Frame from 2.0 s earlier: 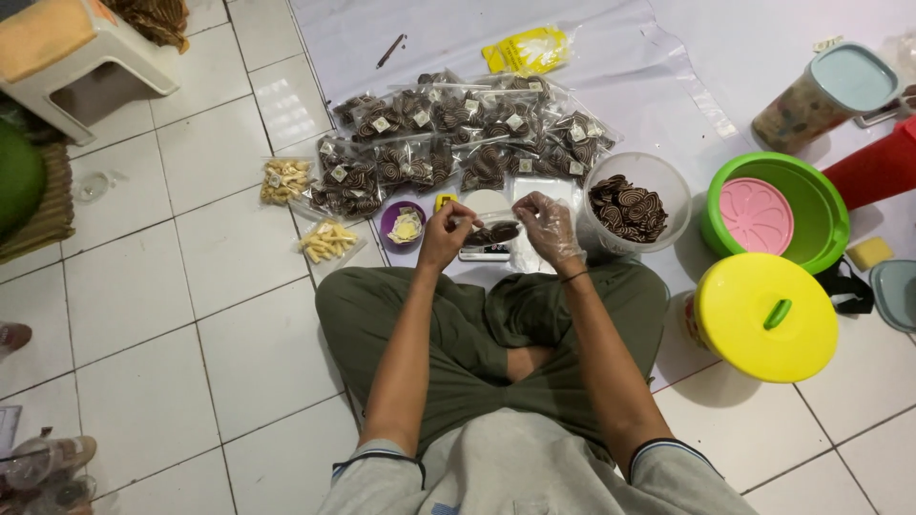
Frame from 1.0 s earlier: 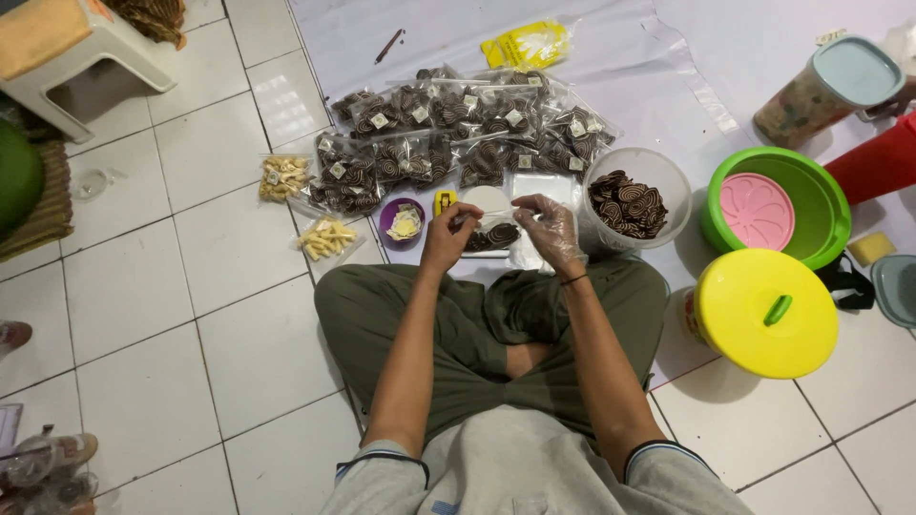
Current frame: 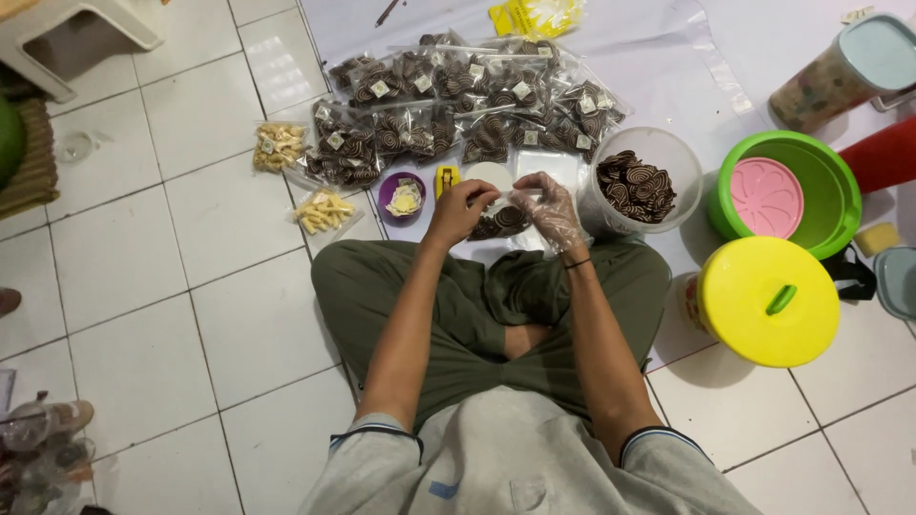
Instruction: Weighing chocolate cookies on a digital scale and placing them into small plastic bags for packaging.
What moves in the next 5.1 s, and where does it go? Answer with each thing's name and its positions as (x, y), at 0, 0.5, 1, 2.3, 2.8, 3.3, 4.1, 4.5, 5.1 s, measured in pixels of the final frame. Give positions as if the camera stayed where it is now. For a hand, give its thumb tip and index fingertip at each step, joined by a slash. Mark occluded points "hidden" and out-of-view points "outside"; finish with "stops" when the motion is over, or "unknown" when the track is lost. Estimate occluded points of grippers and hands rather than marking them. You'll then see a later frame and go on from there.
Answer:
clear plastic bag of chocolate cookies: (499, 219) (488, 222) (508, 227) (518, 215) (505, 212) (502, 213) (503, 214) (503, 216) (505, 223)
left hand: (496, 193)/(499, 194) (471, 196)/(471, 198) (448, 203)/(447, 193) (463, 211)/(447, 203) (463, 202)/(461, 204) (459, 207)/(459, 211) (467, 208)/(463, 212) (463, 211)/(463, 217) (463, 215)/(464, 225)
right hand: (512, 197)/(513, 188) (497, 196)/(498, 192) (524, 196)/(523, 195) (535, 191)/(535, 193) (515, 190)/(517, 191) (515, 191)/(516, 193) (516, 191)/(516, 193) stops

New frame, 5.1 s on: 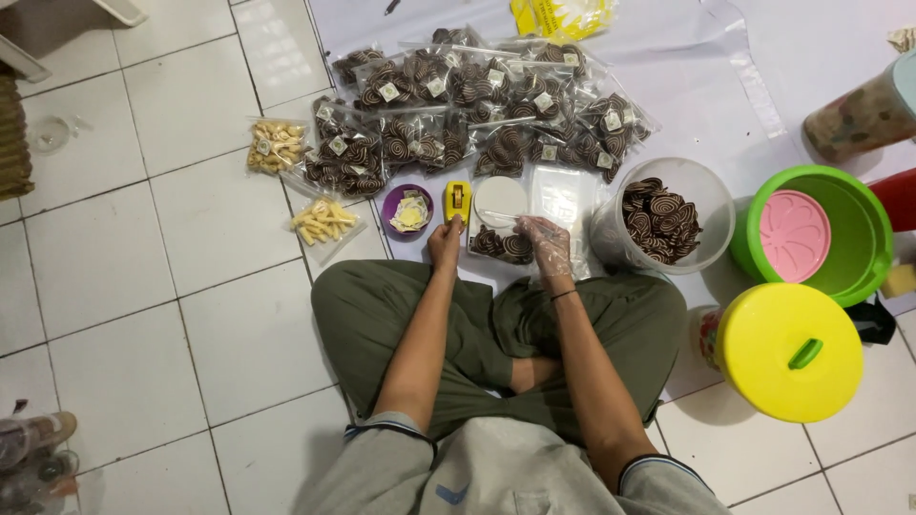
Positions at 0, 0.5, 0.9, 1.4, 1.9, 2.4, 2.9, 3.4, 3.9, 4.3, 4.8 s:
clear plastic bag of chocolate cookies: (504, 242) (507, 237) (509, 235) (509, 234) (507, 231) (508, 228) (511, 228) (521, 228) stops
left hand: (460, 217)/(460, 226) (460, 222)/(458, 237) (452, 227)/(451, 226) (458, 215)/(456, 219) (454, 217)/(451, 221) (457, 217)/(452, 224) (470, 214)/(471, 218) (515, 222)/(529, 204) (505, 220)/(526, 200) (504, 223)/(527, 215) (503, 222)/(530, 212)
right hand: (518, 217)/(518, 215) (522, 214)/(522, 213) (528, 213)/(528, 212) (527, 211)/(527, 209) (525, 209)/(525, 207) (525, 205)/(524, 204) (524, 206)/(527, 204) (528, 200)/(527, 198) (525, 207)/(521, 209) (529, 208)/(524, 206) (535, 206)/(530, 204)

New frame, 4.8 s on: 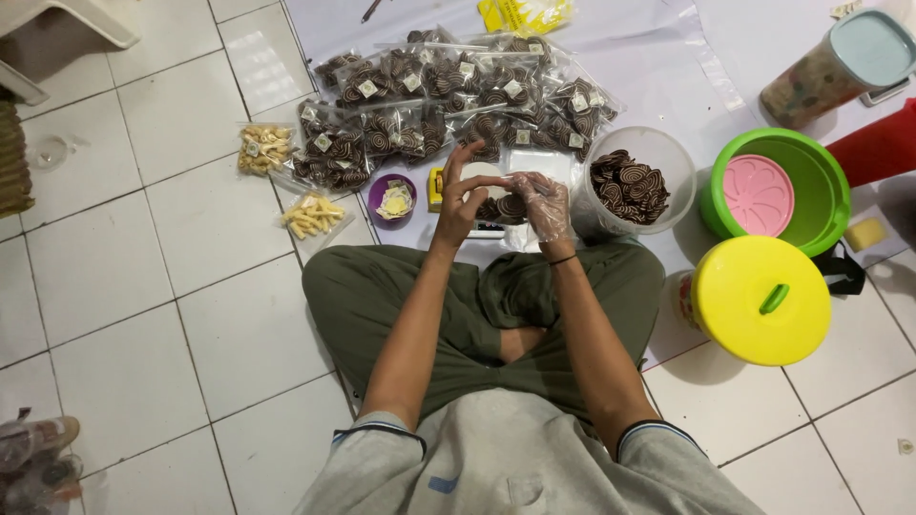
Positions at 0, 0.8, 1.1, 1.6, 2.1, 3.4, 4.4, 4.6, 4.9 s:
clear plastic bag of chocolate cookies: (501, 205) (501, 211) (501, 212) (501, 215) (500, 216) (492, 202) (548, 102) (553, 98) (561, 90)
left hand: (484, 192)/(508, 180) (506, 185)/(503, 171) (507, 190)/(498, 178) (504, 191)/(490, 192) (502, 191)/(497, 189) (482, 168)/(483, 175) (480, 192)/(480, 191) stops
right hand: (514, 178)/(509, 177) (504, 183)/(504, 181) (502, 185)/(505, 182) (500, 186)/(499, 185) (499, 188)/(502, 186) (500, 199)/(504, 201) (558, 119)/(564, 123) (556, 115)/(575, 119) (552, 127)/(570, 123)

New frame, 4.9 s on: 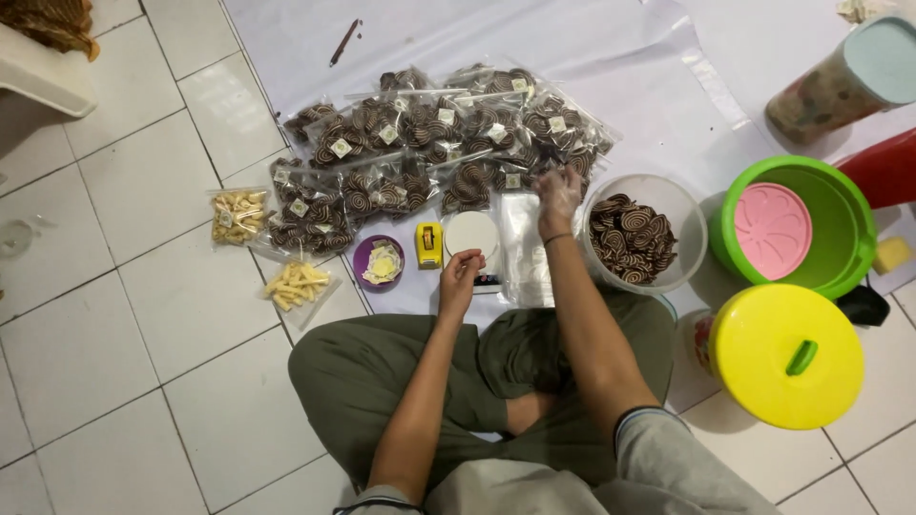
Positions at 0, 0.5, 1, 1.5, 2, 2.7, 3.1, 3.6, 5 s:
empty clear plastic bag: (525, 252) (525, 252) (525, 252) (525, 252) (525, 252) (525, 252) (525, 252) (538, 282) (494, 314)
left hand: (477, 258)/(479, 251) (493, 266)/(493, 257) (503, 288)/(509, 280) (513, 286)/(519, 267) (514, 280)/(521, 270) (517, 282)/(520, 276) (519, 280)/(520, 280) (528, 293)/(528, 293) (451, 256)/(450, 255)
right hand: (549, 170)/(568, 161) (524, 269)/(518, 254) (530, 267)/(528, 265) (533, 273)/(533, 271) (544, 280)/(538, 277) (528, 267)/(532, 260) (530, 280)/(525, 260) (538, 285)/(537, 284) (506, 265)/(491, 250)

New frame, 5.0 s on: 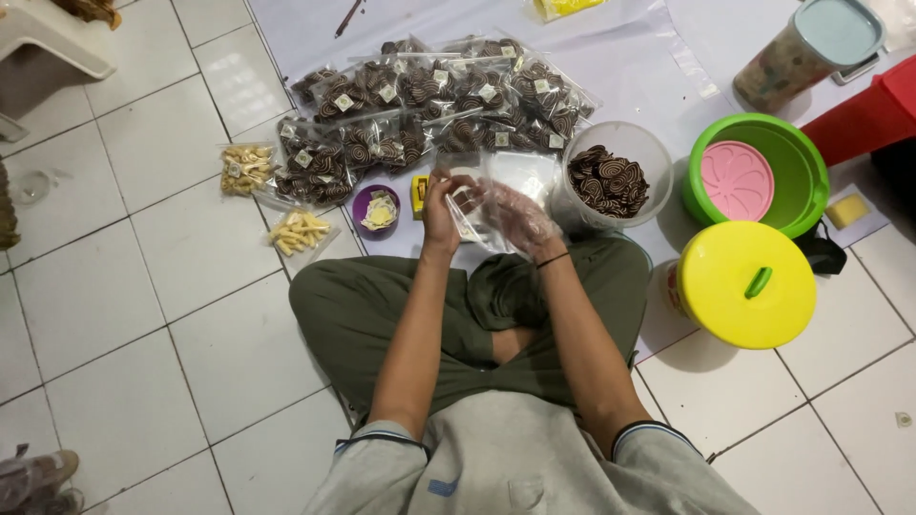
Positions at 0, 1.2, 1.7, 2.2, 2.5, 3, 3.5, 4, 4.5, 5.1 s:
empty clear plastic bag: (482, 212) (504, 214) (488, 211) (514, 267) (502, 237) (508, 250) (507, 250) (504, 231) (506, 239) (498, 210)
left hand: (446, 177)/(445, 175) (495, 204)/(491, 187) (476, 188)/(468, 188) (509, 241)/(506, 229) (486, 204)/(483, 207) (505, 220)/(492, 220) (493, 214)/(500, 213) (486, 213)/(480, 189) (487, 221)/(485, 215) (493, 188)/(479, 175)
right hand: (495, 185)/(482, 179) (511, 194)/(516, 195) (517, 180)/(525, 167) (506, 206)/(512, 178) (514, 199)/(512, 203) (495, 212)/(500, 187) (494, 219)/(517, 179) (520, 204)/(523, 181) (514, 212)/(513, 204) (511, 187)/(513, 185)

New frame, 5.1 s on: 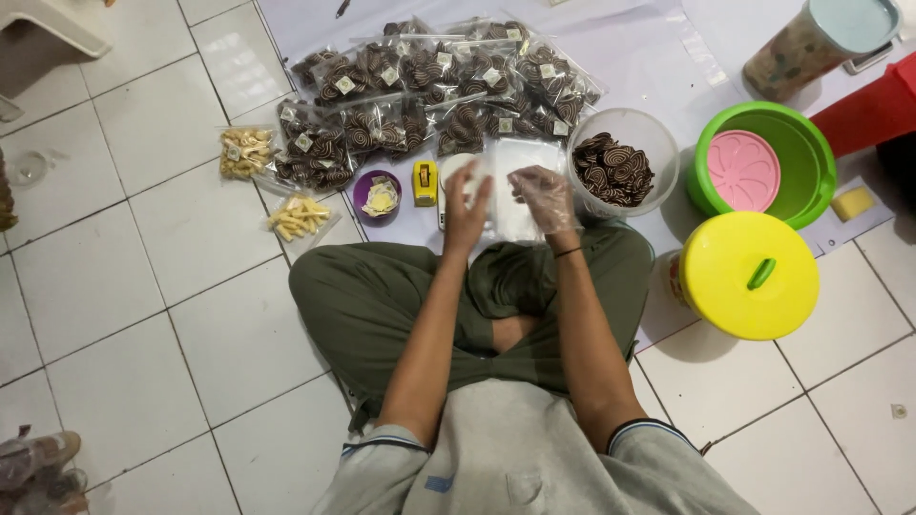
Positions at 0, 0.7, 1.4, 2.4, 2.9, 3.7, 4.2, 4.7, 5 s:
empty clear plastic bag: (498, 202) (493, 196) (514, 225) (524, 219) (529, 222) (529, 222) (532, 217) stops
left hand: (494, 179)/(479, 165) (462, 169)/(461, 173) (522, 202)/(518, 185) (516, 194)/(519, 187) (525, 198)/(527, 184) (518, 206)/(525, 176) (518, 198)/(526, 167) stops
right hand: (512, 178)/(513, 176) (530, 181)/(529, 184) (515, 196)/(530, 192) (599, 165)/(599, 161) (582, 203)/(586, 182) (595, 220)/(592, 204) (592, 196)/(590, 197) (586, 196)/(579, 194) (597, 199)/(589, 196)

